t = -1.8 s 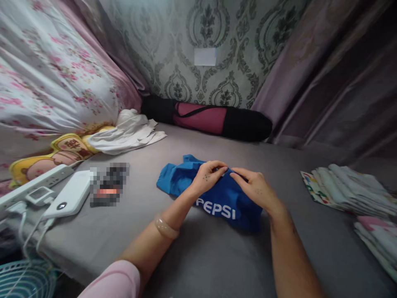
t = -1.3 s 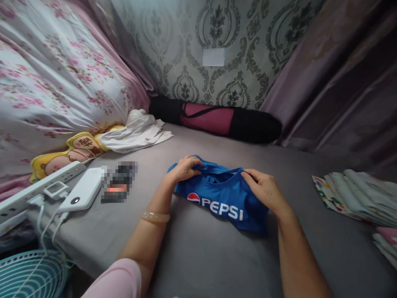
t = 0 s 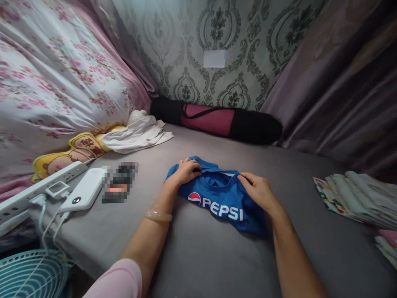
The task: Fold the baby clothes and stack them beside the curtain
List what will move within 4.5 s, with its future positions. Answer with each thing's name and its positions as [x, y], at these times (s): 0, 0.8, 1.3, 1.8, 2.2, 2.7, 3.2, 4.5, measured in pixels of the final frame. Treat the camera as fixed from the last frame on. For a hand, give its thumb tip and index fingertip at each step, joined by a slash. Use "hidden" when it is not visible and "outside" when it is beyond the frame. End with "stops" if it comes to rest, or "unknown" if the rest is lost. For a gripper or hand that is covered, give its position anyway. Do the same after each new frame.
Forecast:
blue Pepsi T-shirt: [218, 198] [219, 197] [230, 190] [279, 180] [257, 153] [255, 166] [255, 140] [265, 143]
left hand: [201, 173]/[202, 171] [203, 161]/[203, 162] [208, 154]/[210, 152] [216, 44]/[214, 71] [247, 19]/[240, 35] [245, 54]/[237, 65] [244, 39]/[241, 56] [249, 59]/[244, 78]
right hand: [239, 176]/[236, 174] [246, 175]/[240, 173] [281, 165]/[270, 160] unknown

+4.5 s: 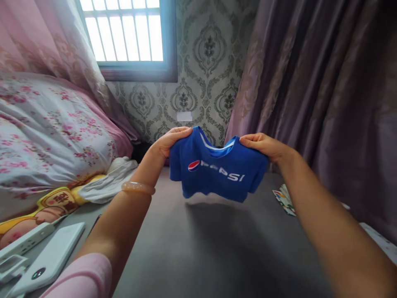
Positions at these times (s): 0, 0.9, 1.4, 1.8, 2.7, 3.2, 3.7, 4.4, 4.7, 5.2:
blue Pepsi T-shirt: [216, 170] [217, 189] [211, 246] [211, 258] [209, 240] [212, 242] [211, 244] [217, 247] [220, 245] [222, 241]
left hand: [197, 132]/[198, 137] [167, 115]/[169, 116] [191, 179]/[189, 183] [192, 192]/[191, 195] [193, 183]/[192, 182] [228, 196]/[228, 192] [230, 196]/[227, 190] unknown
right hand: [237, 142]/[233, 149] [269, 125]/[262, 130] [230, 180]/[229, 184] [223, 195]/[221, 196] [228, 178]/[230, 190] [237, 189]/[241, 193] [245, 193]/[242, 193] [253, 199]/[252, 198] [227, 194]/[227, 189] [249, 204]/[251, 198]

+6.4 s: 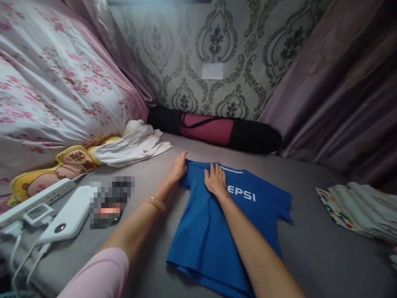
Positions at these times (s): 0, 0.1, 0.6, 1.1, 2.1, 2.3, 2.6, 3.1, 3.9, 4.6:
blue Pepsi T-shirt: [223, 220] [223, 220] [223, 222] [230, 224] [230, 226] [229, 226] [232, 229] [232, 228] [232, 234] [231, 224]
left hand: [184, 163]/[188, 153] [183, 165]/[189, 156] [182, 165]/[177, 160] [174, 267]/[171, 242] [162, 257]/[173, 243] [163, 258]/[170, 249] [158, 269]/[159, 264] [231, 260]/[228, 230] [176, 214]/[178, 218] [181, 180]/[186, 178]
right hand: [206, 170]/[212, 164] [205, 171]/[212, 165] [214, 168]/[215, 163] [297, 276]/[290, 276] outside/[291, 282] outside outside [252, 243]/[252, 221] [235, 295]/[229, 292] [178, 231]/[181, 210]

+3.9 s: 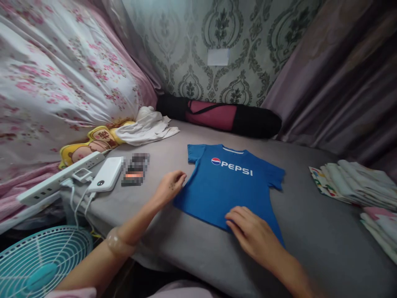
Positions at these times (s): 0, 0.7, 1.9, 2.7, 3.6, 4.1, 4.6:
left hand: [187, 176]/[188, 181] [190, 156]/[194, 155] [201, 213]/[209, 196] [283, 180]/[282, 181] [280, 164]/[280, 165] [247, 146]/[245, 148] [245, 157]/[240, 151]
right hand: [231, 223]/[226, 224] [188, 189]/[190, 177] [259, 244]/[252, 217] [283, 232]/[285, 240] [279, 231]/[280, 241] [260, 232]/[254, 216] [262, 241]/[246, 217]

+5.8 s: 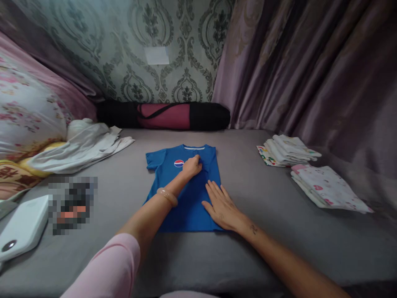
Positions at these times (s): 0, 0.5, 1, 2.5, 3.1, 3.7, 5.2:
left hand: [201, 165]/[201, 160] [209, 178]/[213, 174] [198, 152]/[196, 152] [222, 221]/[232, 207] [216, 266]/[232, 244] [155, 214]/[158, 204] [138, 205]/[140, 206]
right hand: [204, 202]/[206, 185] [217, 237]/[204, 236] [218, 155]/[215, 153] [199, 151]/[204, 146] [201, 148]/[204, 143] [208, 190]/[207, 177] [150, 160]/[148, 159]

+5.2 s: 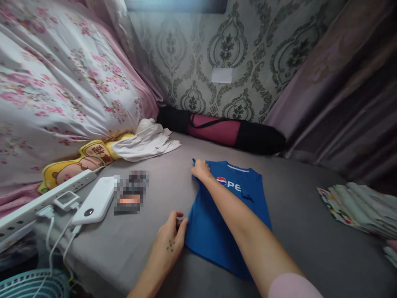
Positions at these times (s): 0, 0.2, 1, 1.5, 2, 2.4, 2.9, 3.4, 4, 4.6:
blue Pepsi T-shirt: [226, 212] [227, 216] [244, 218] stops
left hand: [186, 218]/[185, 218] [190, 224]/[188, 220] [222, 248]/[226, 246] [228, 242]/[229, 242] [229, 267]/[237, 239] [228, 280]/[237, 260] outside/[242, 261] [195, 256]/[214, 245] [208, 237]/[224, 232] [210, 233]/[224, 231]
right hand: [194, 170]/[193, 168] [205, 163]/[204, 163] [238, 176]/[238, 177] [244, 177]/[245, 169] unknown

